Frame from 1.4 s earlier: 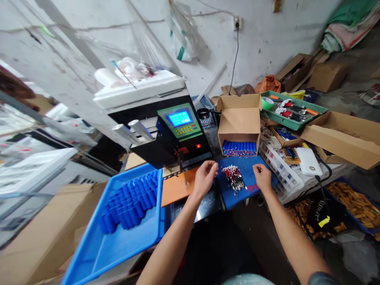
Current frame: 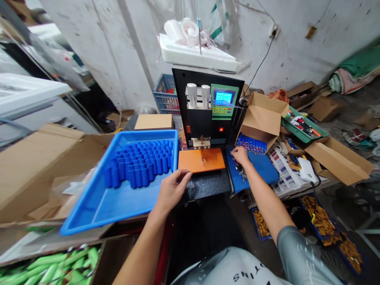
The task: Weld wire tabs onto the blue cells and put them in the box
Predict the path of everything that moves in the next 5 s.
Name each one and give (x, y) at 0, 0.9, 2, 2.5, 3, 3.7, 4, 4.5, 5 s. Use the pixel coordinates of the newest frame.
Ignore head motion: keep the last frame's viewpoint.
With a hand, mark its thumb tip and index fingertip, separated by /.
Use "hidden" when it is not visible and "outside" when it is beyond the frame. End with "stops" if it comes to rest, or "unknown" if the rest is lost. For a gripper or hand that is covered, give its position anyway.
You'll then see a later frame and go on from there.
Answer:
blue cylindrical cell: (132, 179) (132, 179) (126, 179) (134, 172) (200, 156) stops
red and black wire tab: (232, 153) (216, 165) (212, 172) (216, 174) (220, 171) (208, 154) stops
left hand: (192, 174)/(191, 175) (215, 173)/(215, 175) (139, 183)/(130, 182) (144, 170)/(141, 167) (203, 158)/(201, 157) (206, 159)/(206, 153) stops
right hand: (233, 153)/(232, 154) (217, 162)/(216, 164) (209, 173)/(210, 175) (215, 172)/(215, 175) (221, 168)/(221, 171) (209, 151)/(209, 154) (206, 150)/(205, 153) stops

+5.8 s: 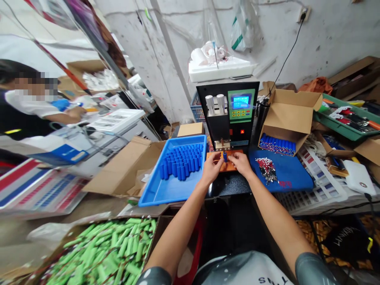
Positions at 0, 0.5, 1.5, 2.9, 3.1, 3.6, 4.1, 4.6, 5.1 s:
blue cylindrical cell: (225, 157) (226, 157) (226, 160) (224, 156) (224, 156) (224, 156) (224, 156) (234, 155) (268, 138)
red and black wire tab: (227, 156) (227, 160) (231, 159) (227, 153) (227, 153) (226, 153) (228, 155) (236, 157) hidden
left hand: (224, 160)/(223, 156) (224, 165)/(225, 167) (226, 163)/(228, 156) (225, 159)/(225, 160) (225, 159)/(225, 160) (225, 159)/(225, 160) (227, 159)/(227, 158) (235, 162)/(236, 158) (238, 201)/(244, 196)
right hand: (228, 156)/(232, 161) (228, 157)/(231, 161) (231, 155)/(234, 160) (225, 151)/(227, 155) (225, 151)/(226, 155) (225, 151)/(227, 155) (227, 155)/(229, 158) (234, 158)/(234, 157) (265, 134)/(267, 137)

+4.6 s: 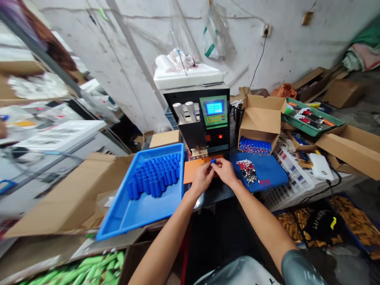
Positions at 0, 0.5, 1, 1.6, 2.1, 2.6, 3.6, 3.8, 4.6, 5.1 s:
blue cylindrical cell: (213, 162) (247, 141) hidden hidden hidden hidden hidden hidden hidden hidden
blue cylindrical cell: (153, 189) (153, 189) (153, 189) (153, 189) (153, 189) (153, 189) (153, 189) (153, 189) (145, 189) (160, 180)
red and black wire tab: hidden hidden hidden (247, 161) (255, 155) (242, 165) (202, 191) (203, 192) (209, 185) (215, 182)
left hand: (215, 168)/(216, 164) (221, 208)/(226, 202) (218, 226)/(223, 221) (222, 240)/(226, 236) (219, 232)/(221, 226) (219, 197)/(219, 192) (203, 194)/(205, 195) (204, 195)/(207, 196) (159, 192)/(150, 190) (169, 178)/(167, 177)
right hand: (213, 164)/(213, 163) (244, 137)/(246, 140) (247, 145)/(247, 146) (246, 160)/(249, 164) (254, 147)/(256, 150) (243, 154)/(245, 158) (201, 190)/(204, 191) (201, 187)/(204, 189) (206, 183)/(208, 185) (215, 179)/(216, 181)

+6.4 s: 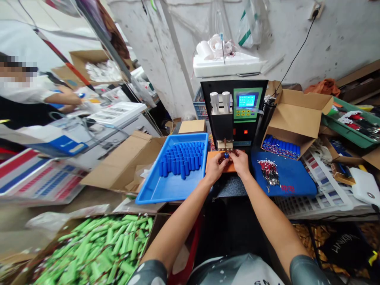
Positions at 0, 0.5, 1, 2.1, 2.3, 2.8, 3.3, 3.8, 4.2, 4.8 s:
red and black wire tab: (229, 154) (229, 153) (229, 153) (229, 160) (229, 163) (229, 162) (233, 159) (233, 159) (232, 158) (229, 154)
left hand: (228, 159)/(229, 155) (228, 159)/(229, 156) (228, 159)/(228, 156) (223, 164)/(224, 166) (227, 169)/(227, 170) (226, 165)/(227, 166) (227, 168)/(232, 157) (229, 160)/(228, 162) (228, 161)/(229, 159) (228, 160)/(229, 157)
right hand: (228, 151)/(228, 154) (228, 151)/(228, 155) (228, 151)/(228, 155) (230, 156)/(231, 160) (231, 156)/(232, 160) (227, 162)/(228, 163) (234, 155)/(235, 160) (235, 154)/(236, 159) (233, 155)/(234, 159) (229, 151)/(230, 156)

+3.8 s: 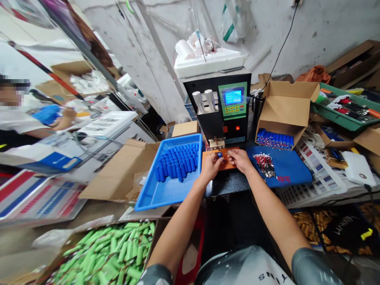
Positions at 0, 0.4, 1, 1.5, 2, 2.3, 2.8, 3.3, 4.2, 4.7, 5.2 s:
blue cylindrical cell: (220, 155) (220, 156) (220, 154) (220, 154) (219, 153) (219, 153) (227, 152) (268, 134) hidden hidden hidden
right hand: (227, 151)/(229, 156) (225, 152)/(227, 156) (221, 148)/(224, 153) (221, 149)/(222, 153) (220, 149)/(222, 153) (221, 152)/(221, 153) (227, 154)/(227, 153) (266, 129)/(268, 133) (270, 142)/(269, 141) (265, 151)/(266, 154) (262, 145)/(262, 147)

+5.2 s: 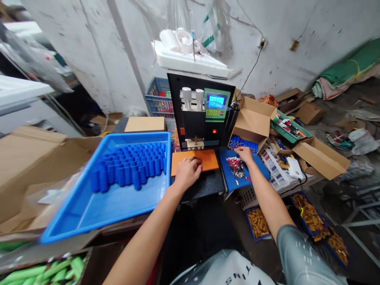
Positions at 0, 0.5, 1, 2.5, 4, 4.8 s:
blue cylindrical cell: (137, 180) (137, 180) (137, 180) (128, 182) (197, 155) (196, 155)
red and black wire tab: (236, 150) (244, 148) (212, 166) (204, 177) (200, 152) (200, 152)
left hand: (201, 166)/(202, 164) (205, 165)/(206, 162) (214, 172)/(213, 172) (138, 183)/(132, 185) (200, 158)/(199, 152) (199, 157)/(199, 152)
right hand: (235, 150)/(235, 151) (246, 142)/(245, 143) (215, 158)/(214, 158) (203, 175)/(204, 177) (200, 150)/(199, 152) (198, 150)/(197, 153)

